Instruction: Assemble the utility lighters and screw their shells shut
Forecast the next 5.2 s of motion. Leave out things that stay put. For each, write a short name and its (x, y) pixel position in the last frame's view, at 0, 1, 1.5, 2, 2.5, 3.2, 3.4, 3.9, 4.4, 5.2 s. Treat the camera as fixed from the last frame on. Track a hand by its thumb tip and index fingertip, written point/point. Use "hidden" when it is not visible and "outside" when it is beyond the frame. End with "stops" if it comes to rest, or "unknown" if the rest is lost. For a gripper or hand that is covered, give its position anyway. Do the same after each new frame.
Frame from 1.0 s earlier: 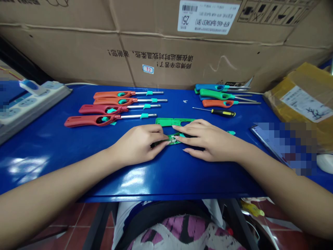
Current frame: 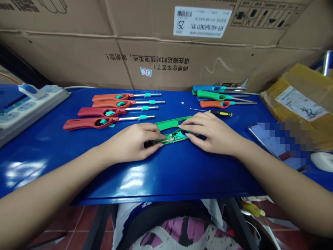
green lighter shell cover: (172, 124) (172, 124) (172, 124) (172, 124) (172, 124) (175, 119) (175, 126) (174, 135) stops
left hand: (161, 144)/(168, 140) (163, 139)/(166, 134) (164, 141)/(173, 136) (162, 140)/(175, 136) (158, 143)/(177, 139) (163, 136)/(172, 122) (162, 134)/(169, 119) (162, 141)/(167, 132) (162, 143)/(167, 135) (159, 143)/(166, 134)
right hand: (188, 135)/(179, 129) (192, 133)/(190, 129) (195, 133)/(198, 135) (193, 137)/(198, 137) (192, 137)/(196, 138) (190, 123)/(192, 124) (190, 121)/(190, 121) (184, 141)/(179, 130) (182, 142)/(177, 132) (184, 141)/(176, 131)

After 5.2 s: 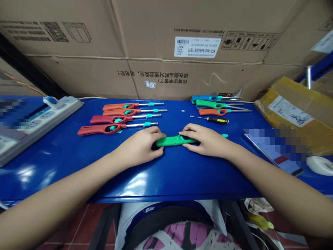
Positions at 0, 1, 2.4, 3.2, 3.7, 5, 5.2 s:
green utility lighter body: (178, 142) (178, 141) (180, 135) (161, 119) (157, 118) (172, 133) (173, 135)
green lighter shell cover: (175, 140) (175, 140) (175, 134) (154, 119) (150, 118) (167, 133) (168, 135)
left hand: (162, 147)/(168, 139) (169, 145)/(172, 141) (168, 138)/(171, 133) (149, 116)/(146, 119) (144, 113)/(142, 119) (169, 136)/(167, 133) (170, 137)/(168, 136)
right hand: (184, 145)/(178, 136) (185, 145)/(179, 139) (187, 141)/(185, 140) (195, 127)/(193, 119) (197, 123)/(196, 121) (188, 137)/(188, 137) (186, 139)/(189, 140)

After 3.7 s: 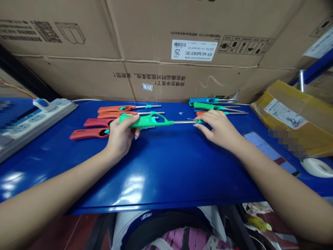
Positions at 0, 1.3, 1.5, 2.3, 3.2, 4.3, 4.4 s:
green utility lighter body: (153, 122) (170, 137) (171, 139) (172, 143) (183, 149) (188, 150) (188, 150)
green lighter shell cover: (146, 122) (165, 137) (166, 139) (167, 143) (176, 148) (182, 150) (182, 150)
black and yellow screwdriver: (210, 122) (210, 122) (210, 122) hidden (207, 121) (202, 116) (198, 118)
left hand: (141, 117)/(138, 123) (166, 140)/(165, 137) (167, 141)/(166, 140) (168, 145)/(166, 143) (165, 155)/(174, 142) (168, 155)/(174, 145) (167, 157)/(174, 145)
right hand: (195, 127)/(194, 124) (186, 141)/(186, 140) (184, 143)/(186, 143) (185, 147)/(189, 150) (203, 124)/(202, 120) (200, 116)/(200, 115) (197, 119)/(196, 118)

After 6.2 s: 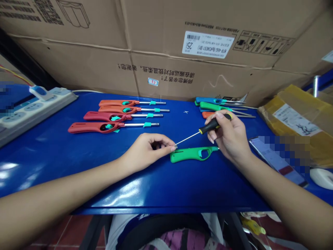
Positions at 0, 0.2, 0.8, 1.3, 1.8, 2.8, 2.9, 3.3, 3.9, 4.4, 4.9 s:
black and yellow screwdriver: (206, 128) (206, 130) (206, 132) (208, 132) (197, 129) (195, 132) (195, 133) (193, 134) (189, 135) (194, 135) (199, 138)
small metal screw: (175, 145) (175, 147) (174, 148) (171, 149) (170, 150) (174, 160) (173, 160) (172, 159) (173, 159) hidden hidden
left hand: (177, 149)/(176, 149) (177, 150)/(175, 150) (174, 152)/(174, 152) (172, 150)/(173, 152) (171, 149)/(172, 151) (178, 167)/(182, 147) (177, 166)/(182, 148) (175, 164)/(181, 151) (176, 165)/(181, 151) (182, 164)/(183, 152) (184, 164)/(187, 152)
right hand: (215, 113)/(214, 117) (216, 113)/(216, 119) (215, 116)/(215, 122) (215, 114)/(217, 124) (196, 109)/(201, 115) (194, 117)/(200, 101) (192, 117)/(198, 103) (188, 122)/(194, 106) (182, 134)/(186, 111) (186, 132)/(183, 112) (206, 131)/(191, 108)

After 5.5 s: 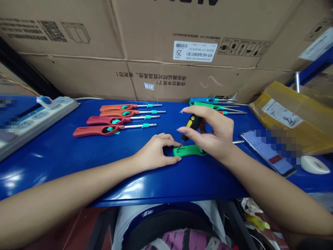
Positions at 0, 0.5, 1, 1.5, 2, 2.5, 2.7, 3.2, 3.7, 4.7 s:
black and yellow screwdriver: (189, 129) (183, 129) (185, 130) (190, 133) (187, 131) (185, 132) (185, 133) (184, 135) (189, 132) (188, 134)
right hand: (185, 127)/(181, 111) (191, 122)/(174, 113) (186, 125)/(176, 110) (183, 129)/(180, 118) (189, 125)/(178, 109) (187, 126)/(176, 115) (186, 129)/(177, 116) (186, 130)/(174, 120) (181, 128)/(180, 118) (181, 133)/(179, 126)

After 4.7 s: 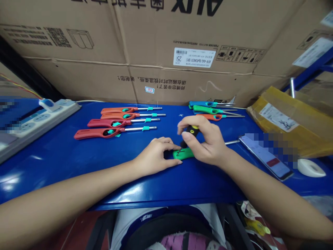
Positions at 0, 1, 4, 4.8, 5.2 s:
green utility lighter body: (193, 151) (195, 133) hidden (213, 112) (213, 112)
green lighter shell cover: (188, 153) (192, 133) hidden (210, 112) (210, 112)
black and yellow screwdriver: (188, 138) (200, 136) hidden (209, 121) hidden
left hand: (182, 162)/(183, 152) (184, 138)/(187, 134) (172, 119)/(173, 113) (120, 137)/(125, 132) (122, 135)/(125, 131)
right hand: (182, 137)/(179, 130) (204, 114)/(200, 119) unknown

